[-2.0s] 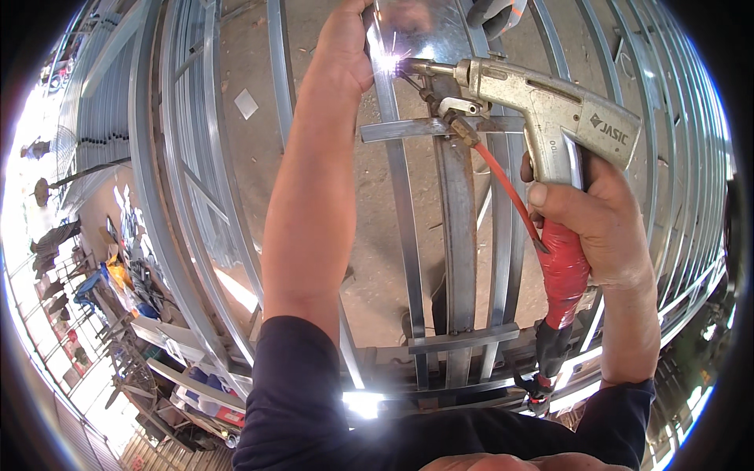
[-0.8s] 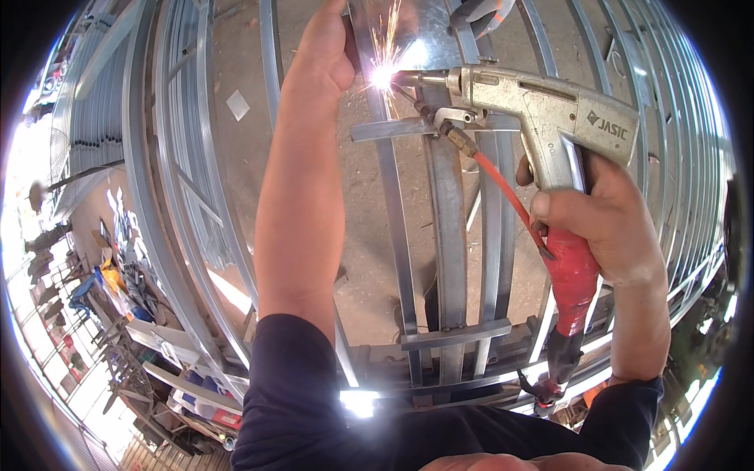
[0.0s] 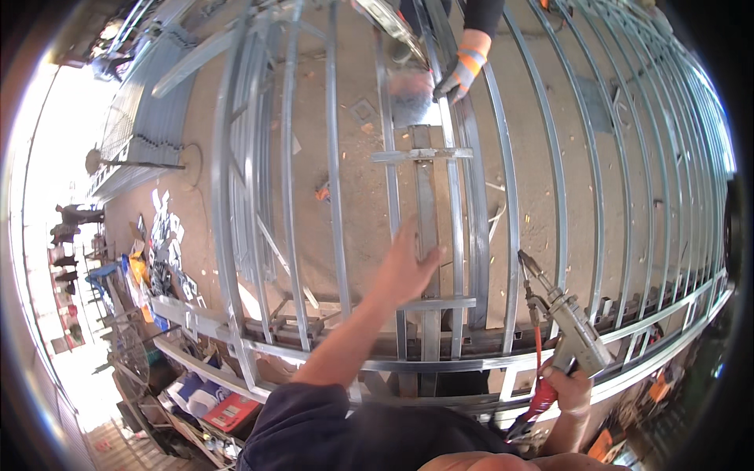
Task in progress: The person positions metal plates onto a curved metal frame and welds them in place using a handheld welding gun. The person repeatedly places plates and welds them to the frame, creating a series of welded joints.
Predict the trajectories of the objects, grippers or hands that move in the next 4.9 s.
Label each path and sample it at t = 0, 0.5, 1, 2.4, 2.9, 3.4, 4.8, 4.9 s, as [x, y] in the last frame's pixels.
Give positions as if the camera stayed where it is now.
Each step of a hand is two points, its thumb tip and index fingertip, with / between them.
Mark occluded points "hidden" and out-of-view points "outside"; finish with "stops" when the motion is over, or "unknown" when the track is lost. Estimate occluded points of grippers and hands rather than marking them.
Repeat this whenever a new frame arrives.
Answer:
handheld welding gun with red-taped grip: [577, 336] [586, 436] outside hidden hidden outside outside outside
steel tube jig with two crossbars: [426, 224] [402, 296] [423, 413] outside outside outside outside outside
left hand: [432, 243]/[410, 217] [420, 330]/[388, 291] [400, 438]/[403, 405] outside outside outside stops
right hand: [546, 372]/[557, 344] [550, 427]/[568, 407] outside unknown

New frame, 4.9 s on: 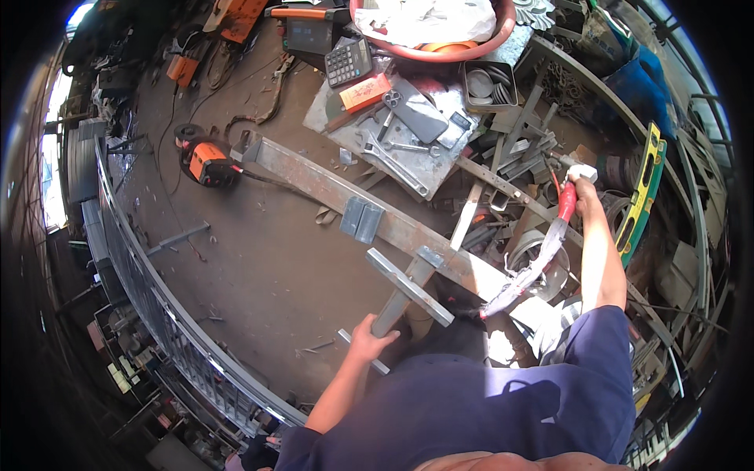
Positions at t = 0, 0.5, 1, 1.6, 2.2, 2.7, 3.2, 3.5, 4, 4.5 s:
handheld welding gun with red-taped grip: [577, 173] [561, 185] [558, 200] [558, 200] [558, 200] [558, 200] [558, 200] hidden hidden hidden
steel tube jig with two crossbars: [396, 305] [389, 297] [398, 289] [562, 305] [557, 249] [546, 246] [553, 238] [527, 212] [522, 215] [522, 215]
left hand: [397, 335]/[381, 323] [398, 320]/[381, 312] [399, 307]/[375, 300] [348, 331]/[332, 311] [374, 348]/[370, 343] [378, 344]/[373, 338] [380, 344]/[376, 339] [382, 345]/[377, 340] [381, 349]/[379, 346] [361, 356]/[364, 353]
right hand: [565, 173]/[566, 173] [560, 186]/[562, 185] [457, 291]/[470, 259] [604, 350]/[615, 325] [589, 269]/[597, 274] [573, 245]/[570, 242] [575, 256]/[581, 252] [531, 225]/[525, 220] [475, 286]/[485, 268] [450, 312]/[456, 301]

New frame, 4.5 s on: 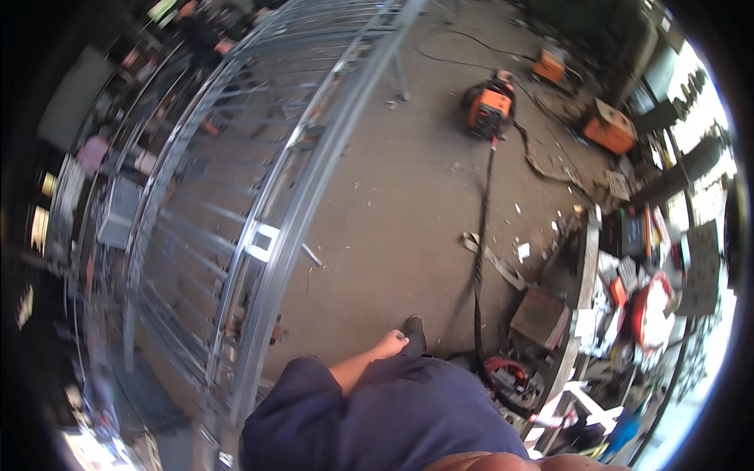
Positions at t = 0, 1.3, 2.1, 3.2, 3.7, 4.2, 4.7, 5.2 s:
dark phone with yellowish case: hidden [390, 209] [260, 183] [254, 352] [282, 366] [313, 386] [326, 437] [350, 434]
white cigarette with orange filter: hidden hidden hidden hidden [185, 446] [198, 438] [196, 433] [203, 426]
left hand: [408, 339]/[401, 336] [347, 260]/[341, 262] [263, 189]/[255, 194] [260, 352]/[258, 365] [240, 432]/[235, 433] [213, 437]/[211, 439] [208, 434]/[209, 434] [210, 431]/[211, 426]
right hand: [479, 395]/[482, 393] [390, 206]/[388, 199] [266, 168]/[260, 166] [255, 344]/[232, 340] [285, 363]/[278, 362] [316, 393]/[313, 387] [327, 444]/[322, 433] [351, 440]/[344, 433]

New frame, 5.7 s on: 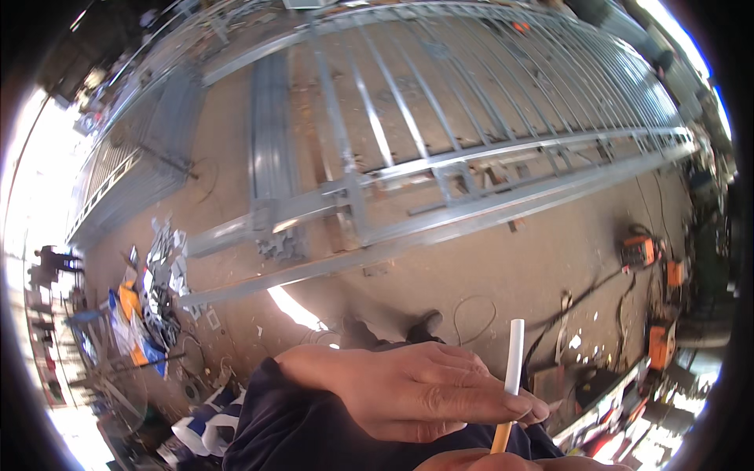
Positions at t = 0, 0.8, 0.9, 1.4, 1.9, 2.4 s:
white cigarette with orange filter: [511, 379] [293, 288] stops
left hand: [450, 422]/[529, 403] [245, 342]/[241, 324] [241, 347]/[236, 331] [210, 349]/[211, 338] [168, 359]/[169, 350] [130, 320]/[134, 315]
right hand: [456, 364]/[451, 356] [320, 309]/[318, 306] [308, 303]/[306, 302] [264, 306]/[265, 304] [252, 321]/[253, 317] [125, 313]/[130, 298]

